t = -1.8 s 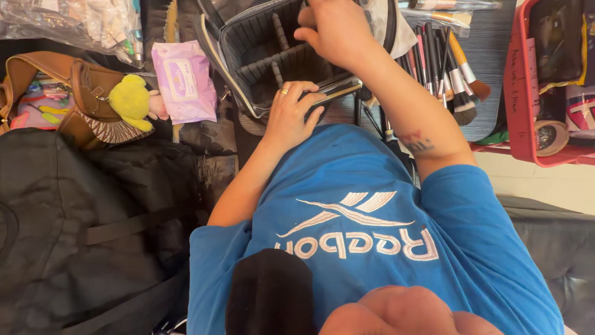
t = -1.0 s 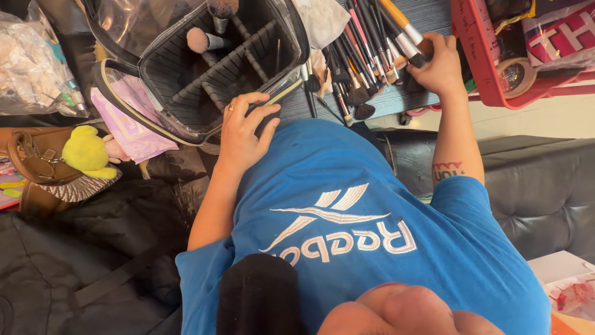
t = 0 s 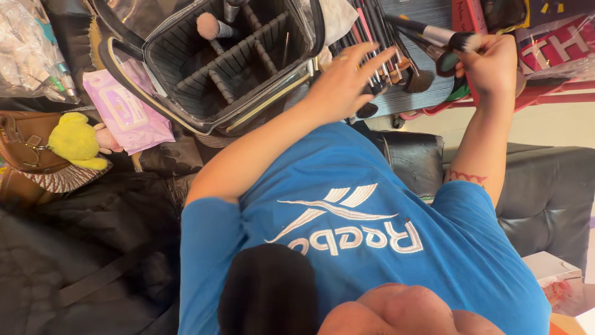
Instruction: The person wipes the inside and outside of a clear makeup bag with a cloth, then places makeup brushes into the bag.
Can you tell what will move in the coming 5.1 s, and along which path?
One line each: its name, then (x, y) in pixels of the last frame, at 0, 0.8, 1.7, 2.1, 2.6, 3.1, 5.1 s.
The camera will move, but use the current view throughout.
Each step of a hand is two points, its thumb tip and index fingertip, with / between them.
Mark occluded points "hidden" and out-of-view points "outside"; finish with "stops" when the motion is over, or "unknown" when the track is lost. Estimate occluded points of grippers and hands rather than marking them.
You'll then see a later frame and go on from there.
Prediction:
brown powder brush with yellow handle: (376, 40) (239, 80) (227, 56) (313, 71) (295, 47) (234, 47) (205, 67)
white-tipped black stippling brush: (438, 35) (205, 63) hidden hidden hidden hidden (157, 32)
green-bristled makeup brush: (447, 62) (230, 96) (203, 40) (290, 49) (262, 31) (209, 55) (176, 79)
plastic-wrapped wooden-handled brushes: outside outside outside (351, 105) (300, 125) (269, 68) (210, 76)
plastic-wrapped gray makeup brush: hidden hidden hidden (378, 49) (329, 74) (293, 31) hidden
left hand: (371, 98)/(392, 49) (266, 117)/(238, 93) (262, 65)/(257, 58) (310, 74)/(345, 57) (310, 73)/(319, 62) (277, 77)/(280, 49) (244, 74)/(239, 56)
right hand: (457, 52)/(457, 55) outside outside (397, 54)/(391, 32) (330, 48)/(332, 39) unknown

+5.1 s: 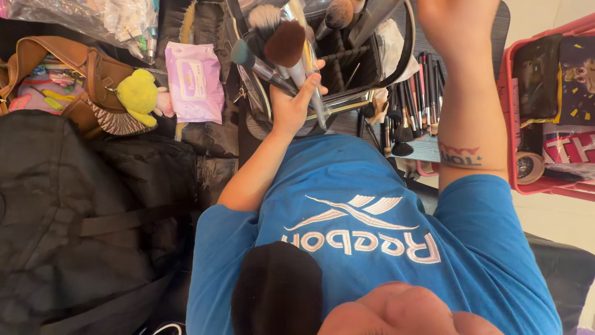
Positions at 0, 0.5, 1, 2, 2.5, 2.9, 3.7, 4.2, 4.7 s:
brown powder brush with yellow handle: (293, 63) (311, 67) (308, 65) (313, 43) (317, 30) stops
white-tipped black stippling brush: (268, 26) (295, 25) (290, 49) (281, 95) (374, 88) (364, 16) (346, 32) stops
green-bristled makeup brush: (261, 68) (277, 62) (270, 63) (264, 112) (350, 100) (284, 102) (394, 15) (350, 32) (311, 48)
plastic-wrapped wooden-handled brushes: (309, 65) (328, 72) (347, 18) (350, 23) (352, 26) hidden hidden hidden hidden
left hand: (319, 79)/(317, 64) (319, 89)/(328, 76) (305, 81)/(311, 75) (304, 114)/(304, 104) (350, 124)/(354, 100) (311, 105)/(311, 91) (327, 107)/(283, 68) (315, 106)/(284, 73) (327, 117)/(327, 101)

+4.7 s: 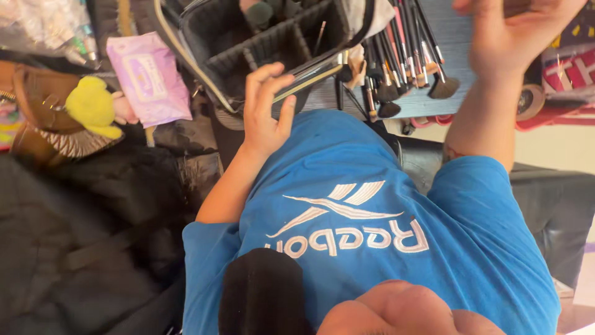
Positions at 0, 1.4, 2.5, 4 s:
large black powder brush: (386, 79) (403, 100) hidden hidden
left hand: (298, 97)/(294, 79) (407, 101)/(423, 74) (224, 7)/outside (331, 95)/(336, 87)
right hand: outside (435, 89)/(431, 87) (414, 116)/(415, 117) unknown

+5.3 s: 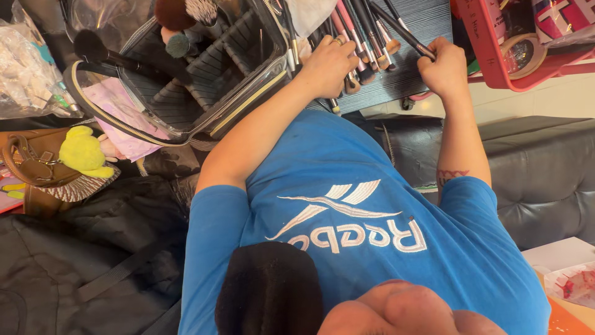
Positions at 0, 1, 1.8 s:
tan-bristled brush with black handle: (383, 33) (373, 66) hidden
left hand: (339, 78)/(351, 68) (352, 89)/(359, 71) (112, 46)/(82, 41)
right hand: (426, 59)/(430, 55) (374, 73)/(382, 67) (383, 72)/(391, 64)

